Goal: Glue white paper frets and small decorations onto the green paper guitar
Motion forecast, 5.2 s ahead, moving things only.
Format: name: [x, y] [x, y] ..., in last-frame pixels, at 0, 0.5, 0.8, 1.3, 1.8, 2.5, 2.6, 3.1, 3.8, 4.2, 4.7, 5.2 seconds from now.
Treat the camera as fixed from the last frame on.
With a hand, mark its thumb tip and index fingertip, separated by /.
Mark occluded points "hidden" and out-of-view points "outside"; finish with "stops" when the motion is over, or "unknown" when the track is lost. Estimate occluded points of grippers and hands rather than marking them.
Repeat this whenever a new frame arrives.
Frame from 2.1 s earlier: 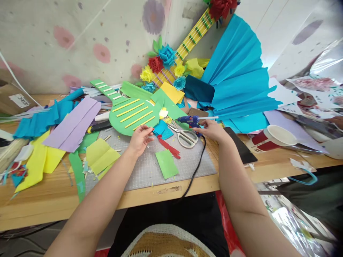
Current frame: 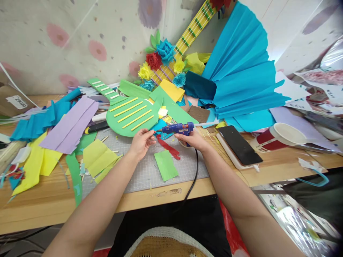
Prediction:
blue hot glue gun: [179, 129] [179, 130] [179, 129] [179, 130] [179, 130] [180, 129] [180, 130] [179, 130] [186, 124] [194, 120] [193, 122] [193, 123]
tiny red decoration: [154, 132] [154, 132] [154, 131] [154, 132] [154, 132] [154, 132] [154, 132] [154, 132] [152, 130] [145, 126] [144, 127] [149, 130]
left hand: [154, 131]/[148, 131] [155, 131]/[148, 131] [155, 130]/[148, 131] [154, 130]/[148, 131] [154, 131]/[148, 131] [153, 131]/[148, 130] [153, 131]/[148, 131] [154, 131]/[148, 131] [153, 129]/[146, 129] [146, 126]/[136, 126] [145, 130]/[137, 126] [150, 133]/[144, 125]
right hand: [173, 135]/[178, 136] [174, 136]/[178, 136] [174, 136]/[177, 135] [174, 136]/[176, 135] [174, 136]/[175, 134] [174, 135]/[176, 134] [174, 136]/[176, 134] [174, 136]/[175, 133] [180, 130]/[181, 129] [187, 125]/[192, 126] [192, 130]/[201, 129] [156, 129]/[159, 122]

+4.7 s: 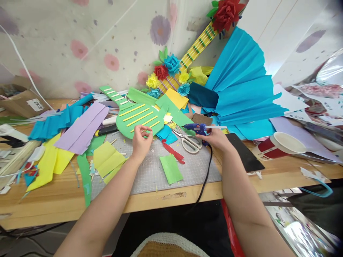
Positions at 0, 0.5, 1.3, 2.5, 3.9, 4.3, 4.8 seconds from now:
tiny red decoration: [152, 131] [157, 134] [157, 131] [147, 131] [146, 131] [152, 126] [159, 120]
left hand: [153, 134]/[146, 130] [157, 137]/[153, 129] [157, 133]/[153, 122] [118, 127]/[122, 123] [123, 127]/[123, 124] [123, 128]/[119, 122] [139, 144]/[134, 138]
right hand: [196, 136]/[204, 135] [163, 134]/[167, 127] [158, 132]/[166, 125] [147, 130]/[155, 127] [148, 130]/[154, 126] [152, 126]/[162, 123] [159, 119]/[168, 116]

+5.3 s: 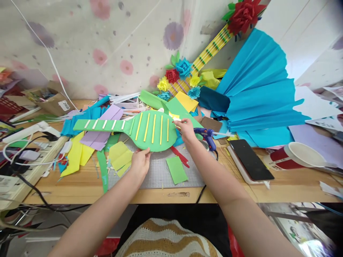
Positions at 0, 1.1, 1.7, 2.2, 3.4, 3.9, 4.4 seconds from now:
left hand: [150, 148]/[145, 141] [126, 138]/[123, 122] [125, 138]/[122, 126] stops
right hand: [174, 121]/[183, 120] [171, 133]/[175, 127] [171, 134]/[176, 130] [170, 135]/[175, 130] [172, 135]/[172, 132] [172, 130]/[177, 124] [169, 133]/[178, 126]

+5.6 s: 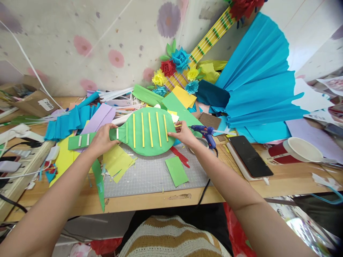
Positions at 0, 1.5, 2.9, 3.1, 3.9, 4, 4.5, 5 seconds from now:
green paper guitar: [142, 131] [142, 132] [125, 126] [126, 127] stops
left hand: [120, 140]/[116, 128] [120, 140]/[117, 127] [100, 129]/[102, 116] [104, 130]/[104, 117] [140, 125]/[138, 126] [140, 127]/[138, 128] [144, 124]/[145, 125] [143, 125]/[141, 126]
right hand: [168, 133]/[176, 126] [166, 135]/[175, 127] [167, 127]/[163, 124] [161, 129]/[157, 123] [171, 133]/[168, 130] [174, 134]/[170, 131] [165, 130]/[165, 125] [178, 126]/[175, 127]

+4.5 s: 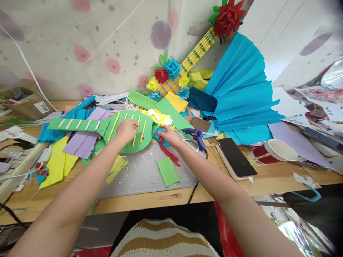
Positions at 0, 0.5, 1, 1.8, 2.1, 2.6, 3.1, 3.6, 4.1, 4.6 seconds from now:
white-handled scissors: [188, 143] [188, 143] [188, 143] [188, 143] [188, 143] [188, 143] [182, 141] [184, 145] [174, 146] [174, 150]
small white paper strip: hidden hidden hidden [157, 135] [161, 137] [167, 140] [163, 137] [161, 137] [159, 137] [164, 137]
left hand: [138, 127]/[139, 128] [137, 128]/[135, 129] [128, 127]/[130, 127] [152, 135]/[152, 134] [161, 141]/[161, 141] [168, 143]/[167, 143] [163, 142]/[164, 143] [161, 141]/[162, 143] [160, 139]/[160, 140] [162, 141]/[162, 142]
right hand: [158, 133]/[158, 128] [171, 129]/[168, 130] [169, 127]/[166, 128] [157, 131]/[161, 132] [162, 134]/[165, 135] [169, 136]/[170, 137] [187, 145]/[186, 143] [186, 147]/[186, 146] [169, 149]/[174, 141] [169, 155]/[176, 150]

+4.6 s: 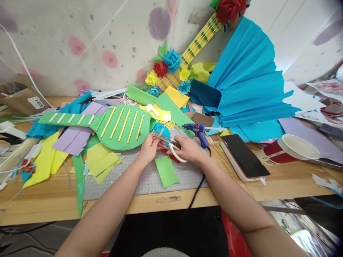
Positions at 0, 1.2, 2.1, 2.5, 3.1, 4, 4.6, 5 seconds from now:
left hand: [160, 138]/[159, 138] [164, 137]/[163, 140] [165, 138]/[162, 140] [165, 139]/[163, 140] [162, 142]/[165, 147] stops
right hand: [167, 152]/[175, 147] [172, 151]/[179, 152] [172, 148]/[178, 150] stops

